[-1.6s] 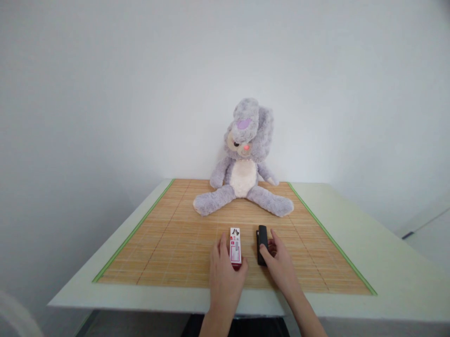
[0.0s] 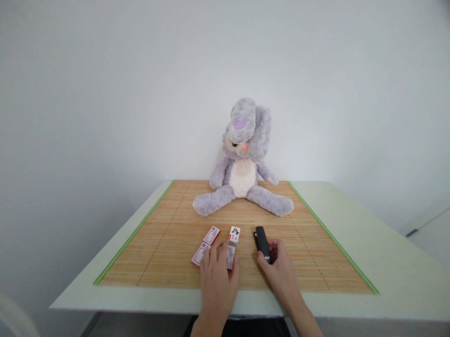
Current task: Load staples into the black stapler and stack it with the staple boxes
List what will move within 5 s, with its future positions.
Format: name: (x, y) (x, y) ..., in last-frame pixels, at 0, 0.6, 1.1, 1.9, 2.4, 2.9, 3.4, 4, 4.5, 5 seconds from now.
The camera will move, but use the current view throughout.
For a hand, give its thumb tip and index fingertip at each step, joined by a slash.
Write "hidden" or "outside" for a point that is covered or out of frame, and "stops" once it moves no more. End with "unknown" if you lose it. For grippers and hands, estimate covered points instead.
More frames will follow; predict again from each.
black stapler: (262, 243) (256, 248) (241, 244) (261, 247) stops
red and white staple box: (231, 256) (247, 269) (245, 272) (247, 269) (248, 275) (254, 274) (247, 275) (242, 276) (234, 276) (254, 273)
silver strip of staples: hidden hidden hidden hidden hidden hidden (236, 246) (238, 256) hidden hidden
left hand: (233, 258)/(230, 244) (248, 278)/(249, 262) (250, 273)/(244, 256) (245, 277)/(243, 266) (247, 287)/(244, 262) (237, 285)/(237, 272) (245, 280)/(241, 254) (238, 287)/(236, 270) (239, 286)/(237, 271) (240, 283)/(238, 269)
right hand: (260, 251)/(265, 245) (266, 255)/(259, 244) (236, 249)/(236, 242) (298, 259)/(299, 253) (268, 274)/(266, 278) (267, 284)/(260, 266) (243, 248)/(242, 251) (240, 257)/(238, 260) (244, 276)/(241, 279) (273, 283)/(265, 267)

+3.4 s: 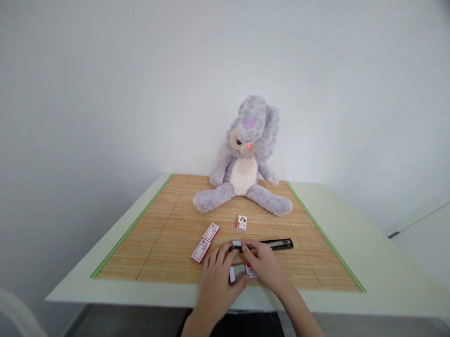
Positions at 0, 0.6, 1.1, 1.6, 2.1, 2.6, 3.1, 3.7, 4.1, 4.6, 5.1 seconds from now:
black stapler: (263, 245) (261, 245) (261, 245) (261, 245) (261, 245) (261, 246) (244, 242) (252, 244) stops
red and white staple box: (246, 271) (242, 272) (234, 272) (253, 269) (245, 269) (246, 269) (246, 269) (233, 270) (209, 258) (205, 248) (189, 248)
red and white staple box: (211, 232) (211, 232) (211, 232) (211, 232) (211, 232) (211, 232) (211, 232) (211, 232) (211, 232) (201, 228) (178, 229)
red and white staple box: (201, 250) (201, 250) (201, 250) (201, 250) (201, 250) (201, 250) (201, 250) (201, 250) (204, 247) (187, 248) (167, 249)
silver strip of staples: (237, 243) (239, 254) hidden hidden hidden hidden hidden hidden hidden hidden hidden
left hand: (245, 277)/(242, 251) (237, 282)/(236, 266) (239, 281)/(237, 268) (240, 279)/(238, 266) (245, 279)/(243, 265) (245, 273)/(243, 251) (246, 278)/(243, 252) (232, 275)/(230, 265) (212, 255)/(207, 235) (207, 245)/(203, 232) (202, 240)/(201, 228)
right hand: (244, 246)/(242, 248) (241, 254)/(239, 258) (244, 272)/(241, 275) (271, 279)/(263, 265) (254, 280)/(251, 273) (286, 247)/(285, 235) (243, 243)/(242, 236) (255, 247)/(255, 242) (256, 248)/(256, 241) stops

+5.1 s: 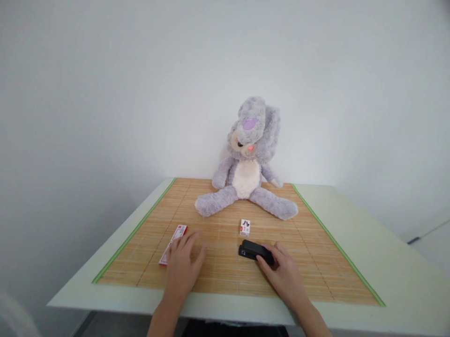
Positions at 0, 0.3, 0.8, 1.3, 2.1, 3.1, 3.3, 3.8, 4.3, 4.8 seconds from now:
black stapler: (256, 252) (257, 254) (258, 254) (255, 258) (192, 248) (185, 247) (186, 247) (189, 249) stops
red and white staple box: (191, 253) (181, 253) (182, 254) (182, 255) (181, 254) (181, 253) (181, 253) (177, 254) stops
small white box with black picture: (245, 227) (246, 222) (199, 228) (188, 234) stops
left hand: (203, 245)/(202, 232) (249, 229)/(255, 224) (201, 231)/(204, 228) (181, 240)/(179, 230) (176, 240)/(178, 233) (175, 239)/(177, 235) (176, 239)/(177, 235) (208, 251)/(211, 240) (243, 255)/(235, 234) (241, 254)/(235, 234)
right hand: (262, 257)/(261, 247) (264, 259)/(262, 248) (263, 259)/(262, 249) (260, 266)/(263, 267) (191, 270)/(197, 248) (186, 271)/(193, 246) (187, 271)/(194, 246) (236, 256)/(241, 235) (248, 255)/(258, 235) (250, 255)/(258, 236)

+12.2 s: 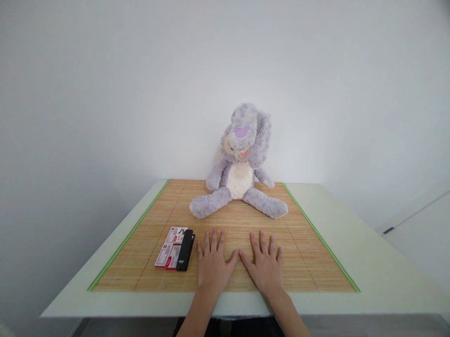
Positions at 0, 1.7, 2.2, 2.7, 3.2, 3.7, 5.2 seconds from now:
black stapler: (186, 250) (186, 250) (186, 250) (186, 250) (192, 241) (233, 249) (249, 251)
left hand: (235, 252)/(225, 232) (244, 270)/(251, 260) unknown
right hand: (243, 252)/(254, 234) (244, 252)/(254, 234) (244, 252)/(255, 234) (233, 247)/(239, 234) (192, 249)/(199, 240) (241, 253)/(236, 244) (283, 253)/(278, 243)

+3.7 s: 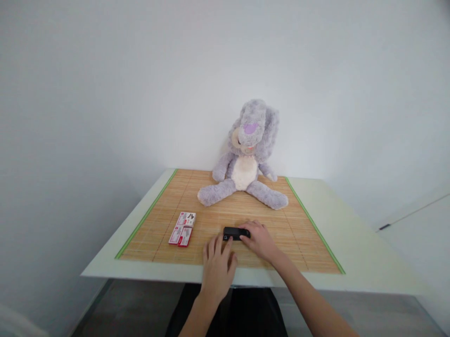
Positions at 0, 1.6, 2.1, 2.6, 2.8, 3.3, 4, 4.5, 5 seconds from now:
black stapler: (237, 233) (250, 236) (250, 237) (250, 233) stops
red and white staple box: (184, 237) (184, 237) (184, 237) (184, 237) (184, 237) (205, 241) (242, 252) (243, 251) (231, 250)
right hand: (243, 236)/(239, 229) (281, 238)/(276, 230) (281, 239)/(276, 231) (280, 233)/(276, 227) (279, 228)/(275, 224) (261, 261)/(258, 255) (255, 257)/(255, 249) (249, 252)/(246, 244) (235, 248)/(236, 249)

